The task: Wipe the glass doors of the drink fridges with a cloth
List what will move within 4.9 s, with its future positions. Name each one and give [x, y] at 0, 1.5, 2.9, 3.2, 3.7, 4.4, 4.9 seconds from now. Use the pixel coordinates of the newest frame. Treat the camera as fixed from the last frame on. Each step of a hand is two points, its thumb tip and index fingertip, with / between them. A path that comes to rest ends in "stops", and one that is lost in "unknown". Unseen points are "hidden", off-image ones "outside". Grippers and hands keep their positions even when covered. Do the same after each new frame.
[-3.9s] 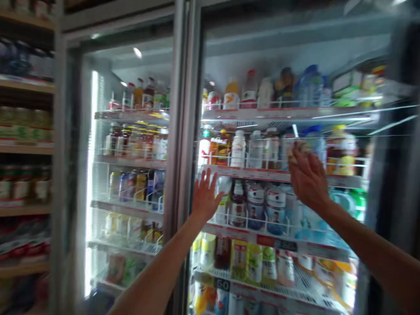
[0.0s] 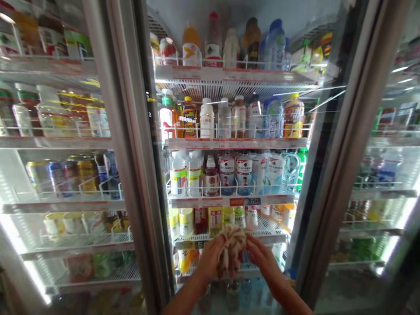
crumpled beige cloth: [231, 248] [301, 143] [269, 188] [182, 223] [191, 222] [290, 178] [316, 174]
left hand: [225, 232]/[230, 245] [205, 199]/[200, 184] [172, 224]/[173, 206] [167, 226]/[169, 208] [163, 228]/[163, 209] [221, 205]/[222, 188] [225, 204]/[225, 188]
right hand: [246, 243]/[241, 240] [301, 156]/[297, 144] [252, 195]/[259, 182] [185, 234]/[175, 228] [194, 230]/[184, 227] [280, 193]/[282, 180] [304, 186]/[314, 172]

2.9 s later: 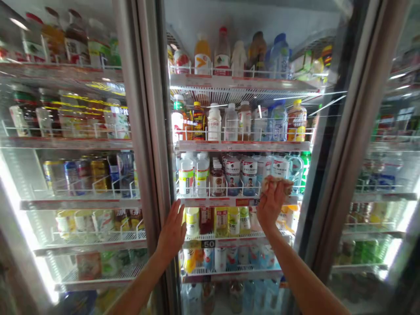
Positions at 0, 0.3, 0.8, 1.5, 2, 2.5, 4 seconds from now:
crumpled beige cloth: [276, 187] [192, 221] [200, 220] [294, 179] [319, 174] [312, 151] [272, 137]
left hand: [183, 222]/[184, 205] [179, 223]/[181, 206] [175, 225]/[176, 207] [229, 204]/[231, 188] [233, 203]/[234, 188] [229, 190]/[231, 175] [220, 161]/[211, 141]
right hand: [259, 195]/[266, 182] [195, 232]/[185, 226] [203, 228]/[194, 224] [285, 193]/[287, 180] [308, 186]/[317, 173] [299, 162]/[311, 146] [268, 148]/[265, 134]

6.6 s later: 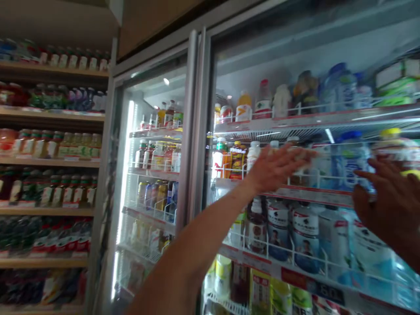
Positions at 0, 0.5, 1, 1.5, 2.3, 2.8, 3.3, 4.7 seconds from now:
crumpled beige cloth: [295, 159] [260, 143] [245, 138] [217, 141] [248, 157] [226, 124] [290, 113] outside
left hand: [288, 170]/[305, 161] [266, 153]/[270, 137] [255, 147]/[253, 133] [232, 150]/[224, 136] [251, 171]/[257, 154] [246, 134]/[241, 118] [299, 132]/[299, 112] [243, 174]/[236, 155]
right hand: [352, 182]/[351, 170] [354, 184]/[350, 171] [353, 184]/[349, 170] [354, 184]/[350, 170] [357, 184]/[351, 172] [359, 184]/[350, 172] [402, 188]/[400, 168] [399, 130]/[401, 109]

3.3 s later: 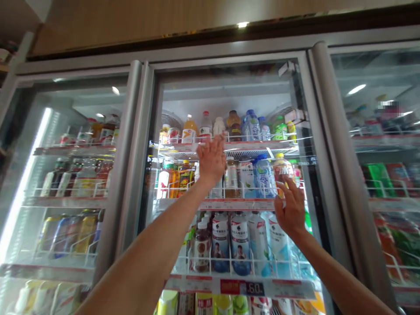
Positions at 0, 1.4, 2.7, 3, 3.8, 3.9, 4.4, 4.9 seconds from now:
crumpled beige cloth: [217, 144] [281, 148] [232, 196] [250, 191] [273, 206] [224, 223] [242, 224] [245, 202]
left hand: [224, 159]/[223, 143] [183, 196]/[175, 178] [179, 232]/[168, 216] stops
right hand: [277, 197]/[275, 184] [274, 159]/[274, 147] [232, 215]/[228, 201] [243, 211]/[242, 194] [260, 223]/[265, 206] [227, 245]/[220, 227] [245, 244]/[241, 227] [240, 219]/[237, 202]

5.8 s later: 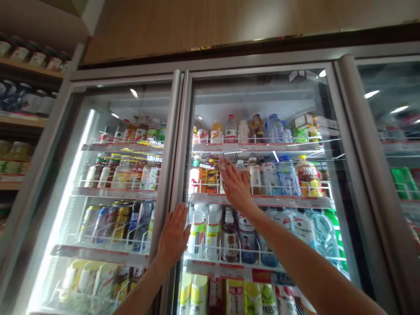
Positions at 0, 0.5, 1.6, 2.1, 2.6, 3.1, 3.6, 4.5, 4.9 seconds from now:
crumpled beige cloth: [225, 167] [227, 204] [304, 204] [274, 231] [261, 224] [339, 207] [336, 194] [294, 190] [292, 185]
left hand: [188, 227]/[191, 210] [185, 232]/[186, 214] [222, 230]/[215, 214] stops
right hand: [224, 186]/[219, 174] [234, 219]/[223, 206] [297, 228]/[297, 212] [286, 246]/[282, 231] [272, 241]/[266, 226] [325, 220]/[333, 205] [309, 211]/[316, 196] [294, 213]/[294, 196] [289, 206]/[291, 190]

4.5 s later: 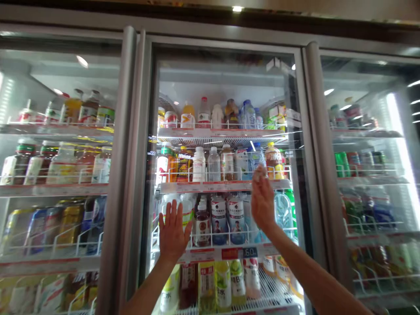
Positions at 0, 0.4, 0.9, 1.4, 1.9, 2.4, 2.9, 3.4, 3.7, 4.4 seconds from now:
crumpled beige cloth: [260, 175] [258, 171] [224, 178] [234, 175] [272, 158] [272, 149] [249, 127] [234, 142] [221, 164] [236, 150]
left hand: [189, 220]/[181, 205] [189, 220]/[182, 205] [189, 220]/[181, 205] [189, 220]/[181, 205] [189, 220]/[181, 205] [189, 221]/[181, 206] [186, 223]/[182, 206] [188, 230]/[184, 212] [224, 195]/[222, 177] [237, 165]/[233, 152]
right hand: [259, 196]/[260, 181] [255, 191]/[257, 176] [237, 191]/[231, 177] [243, 188]/[236, 176] [261, 175]/[261, 161] [255, 162]/[257, 148] [236, 146]/[236, 134] [232, 161]/[231, 146] [224, 184]/[225, 165] [272, 179]/[271, 163]

